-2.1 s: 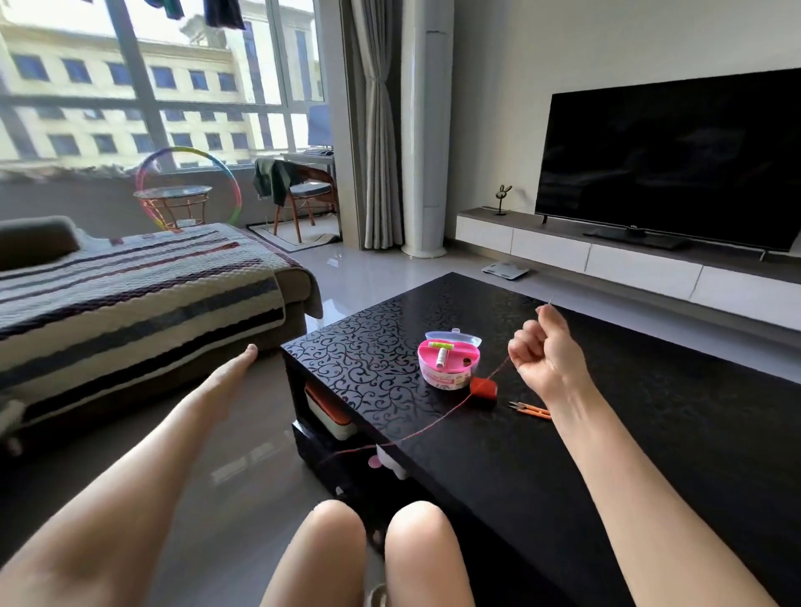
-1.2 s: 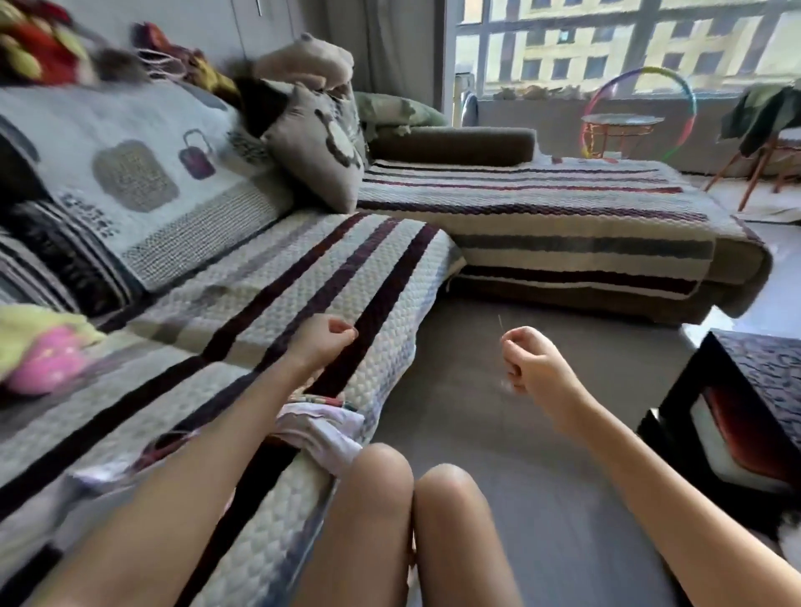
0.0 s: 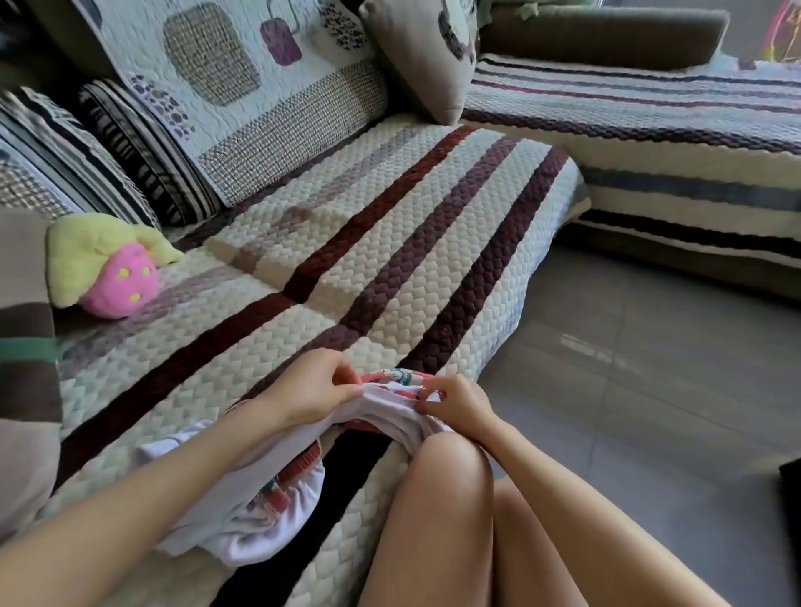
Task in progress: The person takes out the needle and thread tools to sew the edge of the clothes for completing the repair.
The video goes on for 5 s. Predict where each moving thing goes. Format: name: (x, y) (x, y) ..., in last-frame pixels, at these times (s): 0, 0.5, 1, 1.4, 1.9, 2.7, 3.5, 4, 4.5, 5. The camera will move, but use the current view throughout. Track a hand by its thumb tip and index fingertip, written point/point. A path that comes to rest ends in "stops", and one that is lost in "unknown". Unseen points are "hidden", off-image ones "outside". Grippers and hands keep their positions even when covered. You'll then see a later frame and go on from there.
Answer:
red bear-print garment with white lining: (294, 457) outside outside outside outside outside outside outside hidden hidden
left hand: (365, 382)/(361, 387) (487, 428)/(472, 429) outside outside outside (520, 463)/(504, 471) (478, 532)/(488, 522) (547, 456)/(556, 427) unknown
right hand: (415, 401)/(415, 399) (650, 443)/(680, 451) outside outside outside outside outside outside unknown

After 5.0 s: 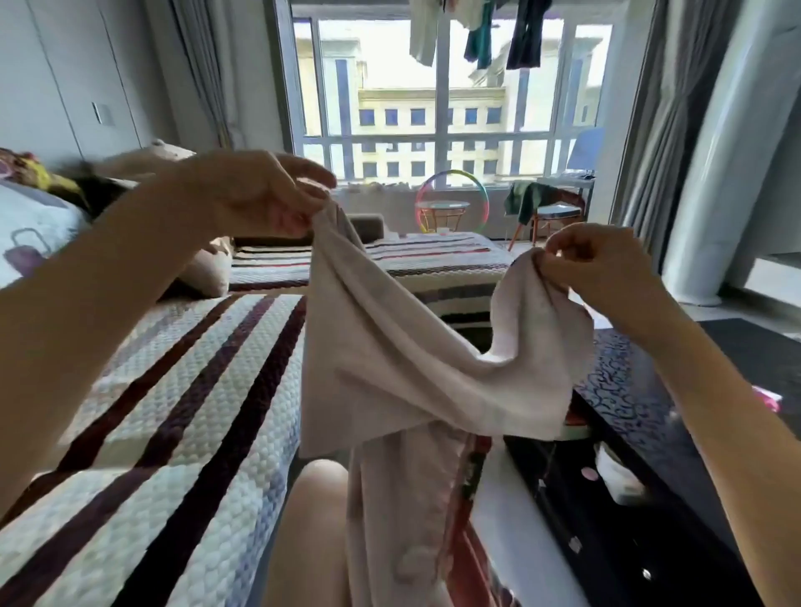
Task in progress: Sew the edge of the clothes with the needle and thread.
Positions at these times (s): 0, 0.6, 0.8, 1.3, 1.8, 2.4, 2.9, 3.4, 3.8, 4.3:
sewing needle with red thread: hidden (477, 403) (476, 402) (488, 426) hidden hidden hidden hidden hidden hidden
red bear-print garment with white lining: (413, 400) (407, 549) (414, 532) (431, 509) (431, 515) (426, 507) (429, 504) (431, 527) (424, 525) (422, 549)
left hand: (316, 217)/(337, 188) (352, 469)/(365, 448) (451, 460)/(457, 436) (470, 452)/(461, 455) (452, 471)/(447, 466) (440, 470)/(431, 468) (424, 456)/(418, 468) (412, 480)/(402, 472) (404, 470)/(393, 466) (416, 471)/(411, 494)
right hand: (526, 259)/(536, 262) (483, 447)/(496, 448) (478, 446)/(492, 444) (487, 455)/(501, 457) (462, 475)/(463, 462) (503, 431)/(509, 448) (493, 465)/(514, 482) (512, 486)/(528, 495) (501, 493)/(520, 502) (483, 514)/(495, 514)

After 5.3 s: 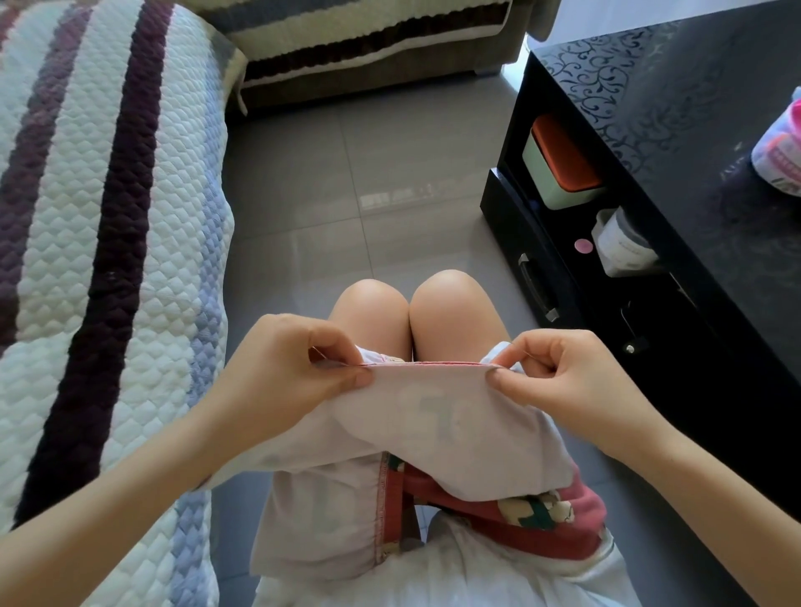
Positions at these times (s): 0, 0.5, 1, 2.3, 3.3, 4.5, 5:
sewing needle with red thread: hidden hidden (532, 343) (496, 380) (487, 374) (491, 352) (472, 358)
red bear-print garment with white lining: (407, 457) (411, 460) (426, 460) (420, 470) (423, 454) (422, 458) (416, 462)
left hand: (364, 379)/(367, 375) (453, 374)/(437, 338) (488, 368)/(482, 382) (489, 380)/(486, 390) (485, 373)/(494, 389) (495, 358)/(492, 374) (490, 362)/(492, 372)
right hand: (486, 371)/(497, 382) (487, 367)/(488, 374) (519, 352)/(508, 343) (504, 381)/(501, 397) (513, 387)/(491, 392) (494, 349)/(486, 378) (474, 348)/(477, 352)

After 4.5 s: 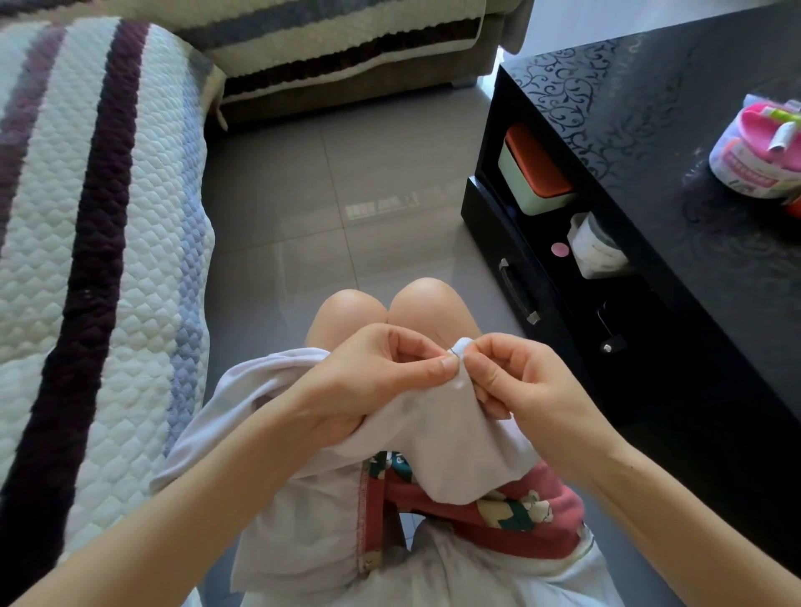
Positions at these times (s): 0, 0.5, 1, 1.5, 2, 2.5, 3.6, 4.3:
sewing needle with red thread: (459, 355) (442, 362) (450, 327) (504, 129) outside (639, 76) (525, 234) (447, 320)
red bear-print garment with white lining: (394, 463) (389, 467) (392, 466) (403, 461) (406, 462) (399, 495) (373, 444) (397, 434)
left hand: (462, 361)/(460, 377) (459, 365)/(460, 375) (451, 355)/(442, 386) (462, 347)/(468, 357) (515, 337)/(516, 340) (487, 362)/(499, 365) (415, 348)/(427, 345) (440, 333)/(458, 333)
right hand: (462, 353)/(457, 381) (443, 352)/(447, 356) (482, 299)/(477, 310) (498, 154)/(514, 165) (551, 10)/(573, 18) (633, 89)/(626, 95) (527, 241)/(538, 244) (441, 323)/(438, 323)

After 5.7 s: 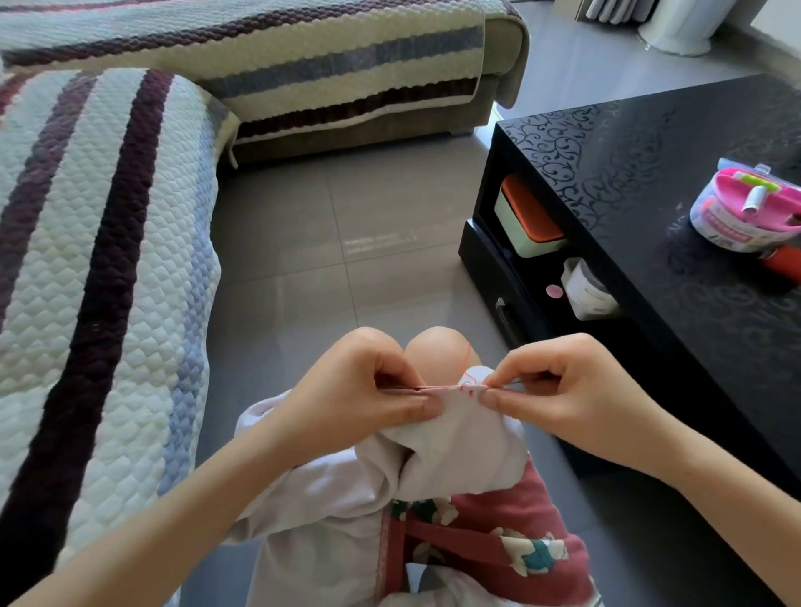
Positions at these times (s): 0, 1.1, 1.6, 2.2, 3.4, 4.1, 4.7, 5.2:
sewing needle with red thread: (479, 386) (490, 387) (479, 382) (479, 387) (476, 385) (467, 366) (521, 274) (606, 192)
red bear-print garment with white lining: (407, 501) (423, 492) (424, 490) (427, 490) (423, 493) (421, 490) (414, 508) (425, 518)
left hand: (445, 407)/(425, 406) (463, 372)/(477, 372) (463, 374)/(475, 376) (497, 384)/(494, 375) (469, 391)/(471, 406) (473, 379)/(471, 391) (490, 396)/(498, 408) (472, 424)/(481, 426)
right hand: (473, 395)/(479, 398) (501, 396)/(502, 412) (494, 392)/(495, 409) (486, 393)/(487, 413) (480, 402)/(483, 406) (478, 365)/(470, 361) (514, 269)/(509, 282) (602, 197)/(603, 191)

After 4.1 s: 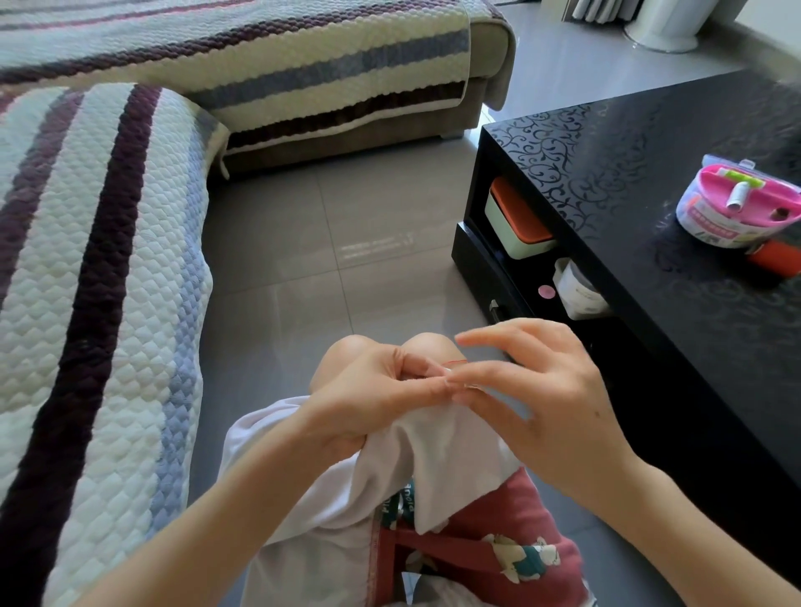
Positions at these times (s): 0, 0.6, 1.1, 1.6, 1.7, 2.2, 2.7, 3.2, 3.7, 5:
sewing needle with red thread: (448, 374) (494, 282) (588, 194) (459, 410) (457, 413) (450, 407) (456, 330) (500, 303) (521, 314) (451, 425)
red bear-print garment with white lining: (407, 501) (399, 519) (407, 530) (413, 530) (413, 531) (406, 527) (398, 532) (403, 551) (406, 561) (400, 542)
left hand: (457, 386)/(456, 398) (474, 403)/(481, 415) (453, 433)/(463, 434) (457, 432)/(463, 427) (459, 433)/(463, 429) (441, 430)/(455, 436) (450, 449)/(459, 457) (444, 462)/(460, 475) (452, 464)/(464, 474) (441, 448)/(444, 444)
right hand: (458, 373)/(452, 369) (487, 278)/(483, 290) (584, 199)/(585, 193) (449, 408)/(450, 410) (450, 413)/(455, 415) (437, 401)/(444, 407) (452, 329)/(458, 339) (509, 303)/(520, 298) (526, 316)/(533, 315) (446, 437)/(444, 436)

